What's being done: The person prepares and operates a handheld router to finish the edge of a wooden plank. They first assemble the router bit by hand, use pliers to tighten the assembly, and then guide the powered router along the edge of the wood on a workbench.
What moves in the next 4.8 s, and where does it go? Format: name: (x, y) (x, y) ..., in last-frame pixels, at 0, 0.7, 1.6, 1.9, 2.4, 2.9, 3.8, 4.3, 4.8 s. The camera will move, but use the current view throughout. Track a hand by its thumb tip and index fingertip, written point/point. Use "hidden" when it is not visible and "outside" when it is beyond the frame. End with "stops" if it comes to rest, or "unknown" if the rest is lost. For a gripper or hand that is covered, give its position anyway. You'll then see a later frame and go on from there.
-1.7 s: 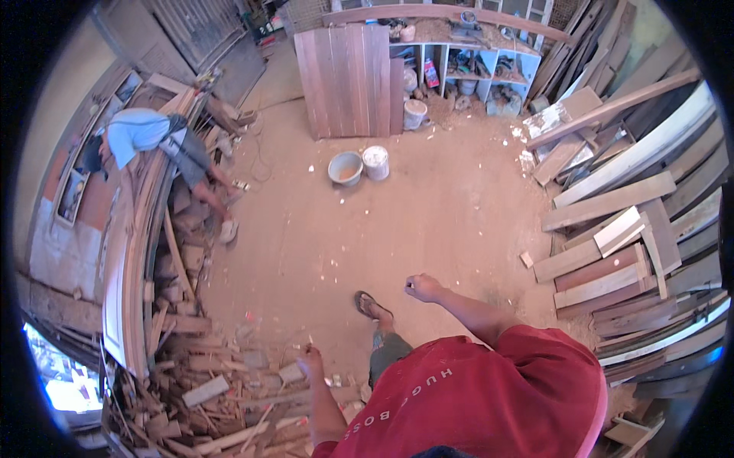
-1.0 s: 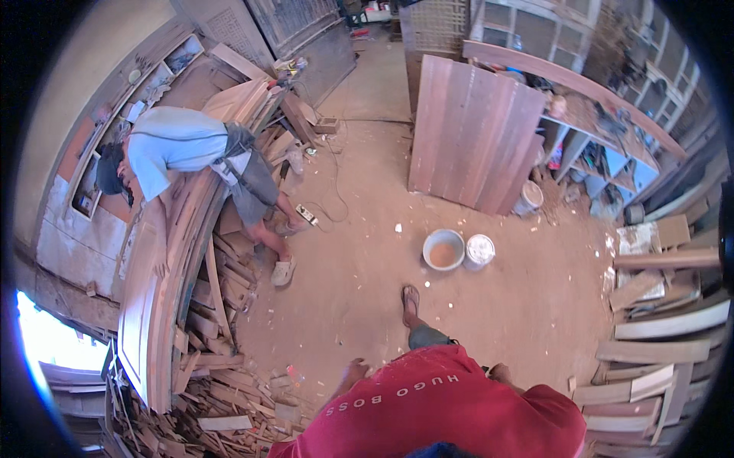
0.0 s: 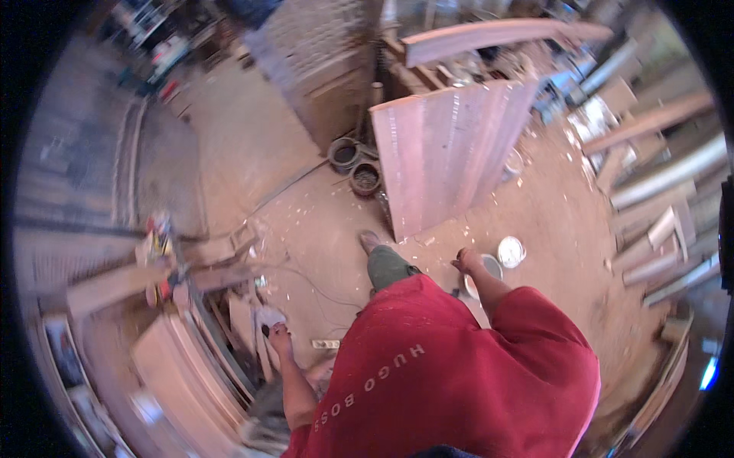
clear plastic router base with wooden strip: hidden hidden hidden hidden hidden hidden hidden (485, 113) (501, 109)
left hand: (284, 322)/(287, 323) (312, 248)/(312, 245) (420, 281)/(415, 278) (530, 316)/(521, 315) (525, 267)/(519, 266) (602, 206)/(597, 202) (541, 142)/(535, 142) (485, 124)/(482, 117) (500, 112)/(500, 112)
right hand: (451, 264)/(458, 262) (405, 238)/(411, 246) (511, 375)/(496, 372) (581, 375)/(578, 374) (569, 348)/(566, 351) (612, 278)/(610, 280) (618, 220)/(616, 224) (608, 233)/(608, 239) (609, 226)/(608, 231)

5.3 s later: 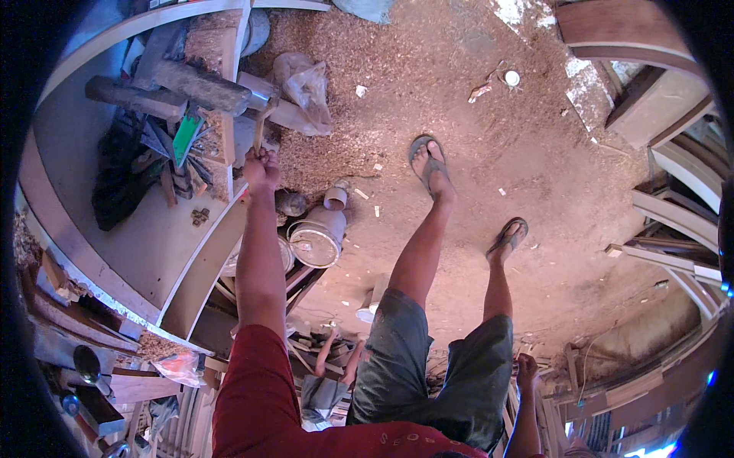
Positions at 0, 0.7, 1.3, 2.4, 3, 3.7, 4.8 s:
clear plastic router base with wooden strip: (264, 109) (308, 108) outside hidden hidden hidden hidden
left hand: (253, 148)/(256, 151) (310, 172)/(314, 169) outside outside unknown
right hand: (521, 357)/(520, 355) (529, 326)/(527, 323) outside unknown

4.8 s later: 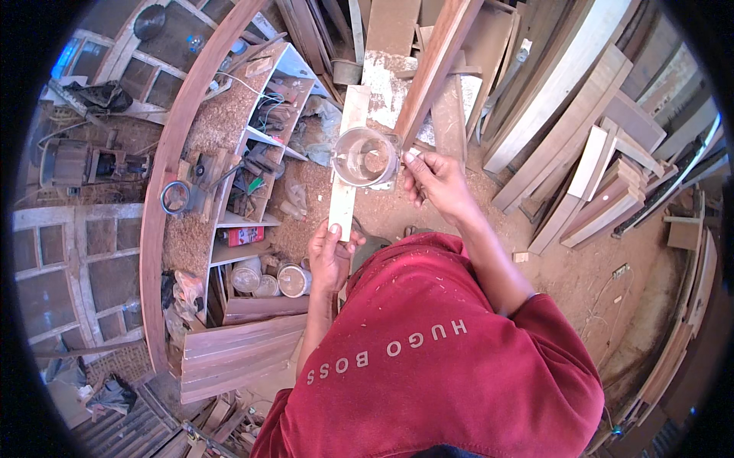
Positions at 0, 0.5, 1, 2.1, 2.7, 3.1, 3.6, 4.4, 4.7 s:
clear plastic router base with wooden strip: (359, 160) (361, 158) (362, 159) (370, 172) (358, 177) (349, 176) (353, 179) (338, 179) (334, 179)
left hand: (335, 227)/(342, 221) (336, 225)/(343, 220) (337, 224)/(344, 218) (344, 234)/(352, 229) (338, 238)/(346, 232) (336, 236)/(344, 230) (337, 238)/(344, 233) (324, 241)/(332, 239) (323, 242)/(331, 237)
right hand: (402, 175)/(403, 172) (408, 165)/(405, 170) (413, 157)/(409, 173) (401, 185)/(403, 174) (395, 179)/(397, 182) (390, 173)/(391, 183) (387, 186)/(388, 180) (376, 179)/(379, 185) (375, 177)/(375, 178)

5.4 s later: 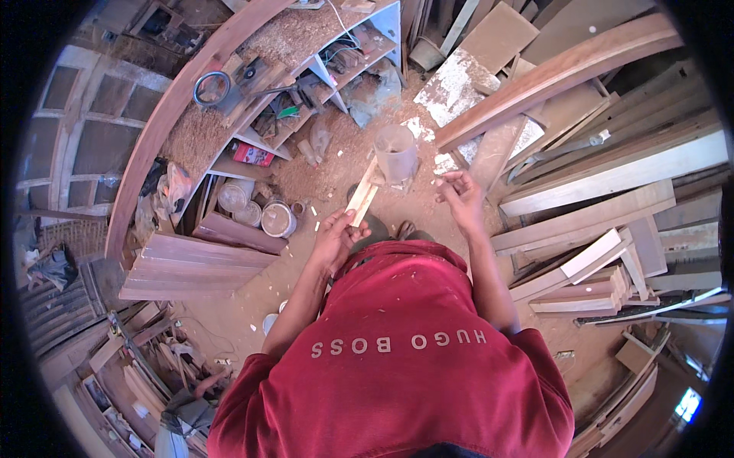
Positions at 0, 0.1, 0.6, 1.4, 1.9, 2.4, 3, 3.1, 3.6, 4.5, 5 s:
clear plastic router base with wooden strip: (388, 160) (382, 161) (344, 173) (302, 141) hidden hidden hidden hidden hidden hidden hidden
black Y-shaped socket wrench: hidden hidden hidden hidden hidden hidden (305, 100) (305, 100) (305, 93) (443, 289) (425, 367)
long dark gray block: (311, 94) (311, 94) (311, 94) (311, 94) (311, 94) (314, 97) (295, 99) (293, 99) (292, 100) hidden hidden
left hand: (351, 213)/(358, 214) (351, 210)/(357, 213) (338, 180)/(341, 183) (302, 146)/(302, 144) (307, 140)/(306, 139) (306, 103)/(301, 109) (294, 105)/(290, 106) (290, 106)/(286, 107) (285, 103)/(284, 105) (304, 136)/(302, 126) (431, 359)/(432, 349)
right hand: (440, 183)/(443, 181) (444, 185)/(445, 185) (436, 251)/(439, 255) (388, 249)/(390, 254) (387, 251)/(388, 256) (381, 213)/(382, 217) (322, 117)/(324, 117) (314, 111)/(317, 111) (305, 105)/(308, 105) (423, 297)/(419, 303) (409, 355)/(404, 351)

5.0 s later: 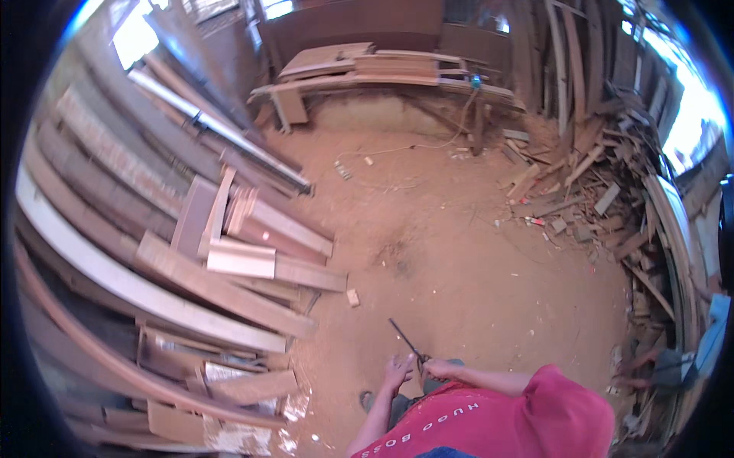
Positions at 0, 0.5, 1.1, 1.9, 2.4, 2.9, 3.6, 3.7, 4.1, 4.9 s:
black Y-shaped socket wrench: (417, 355) (414, 209) (501, 132) (503, 81) (499, 85) (498, 77) stops
teal and silver trim router with edge guide: (476, 80) (476, 80) (476, 80) (476, 80) (476, 80) (475, 80) (478, 42) (476, 42) (473, 34) (471, 32)
left hand: (405, 357)/(402, 357) (410, 216)/(409, 212) (440, 141)/(435, 144) (437, 83)/(435, 89) (443, 77)/(441, 84) (465, 69)/(463, 74) (473, 44)/(476, 48) (469, 43)/(472, 48) (467, 36)/(471, 39) (463, 33)/(468, 36)
right hand: (424, 370)/(425, 374) (423, 237)/(421, 239) (495, 145)/(492, 148) (501, 88)/(502, 94) (495, 93)/(499, 98) (470, 82)/(478, 88) (478, 46)/(477, 49) (476, 43)/(475, 47) (475, 35)/(476, 42) (473, 32)/(470, 34)

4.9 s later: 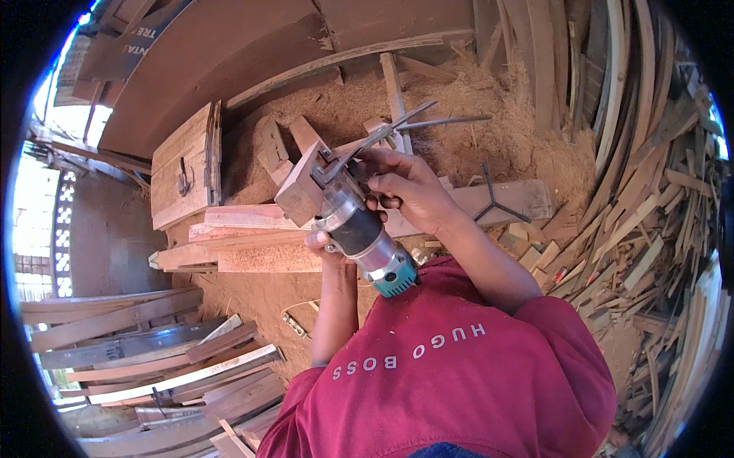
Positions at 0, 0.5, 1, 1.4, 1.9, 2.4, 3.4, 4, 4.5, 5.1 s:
teal and silver trim router with edge guide: (358, 231) (357, 230) (359, 228) (357, 230) (354, 231) (355, 238) (363, 235) (370, 231) stops
left hand: (322, 240)/(354, 179) (317, 239)/(347, 175) (319, 236)/(349, 174) (315, 236)/(347, 176) (312, 232)/(345, 176) (311, 237)/(350, 180) (321, 229)/(365, 181) (328, 227)/(373, 178) (334, 227)/(381, 177) (326, 232)/(375, 178)
right hand: (368, 170)/(360, 171) (358, 168)/(352, 165) (358, 167)/(358, 167) (374, 179)/(368, 156) (381, 188)/(357, 169) (384, 191)/(367, 167) (396, 178)/(372, 161) (395, 164)/(376, 149) (411, 159)/(416, 150) (391, 156)/(380, 158)

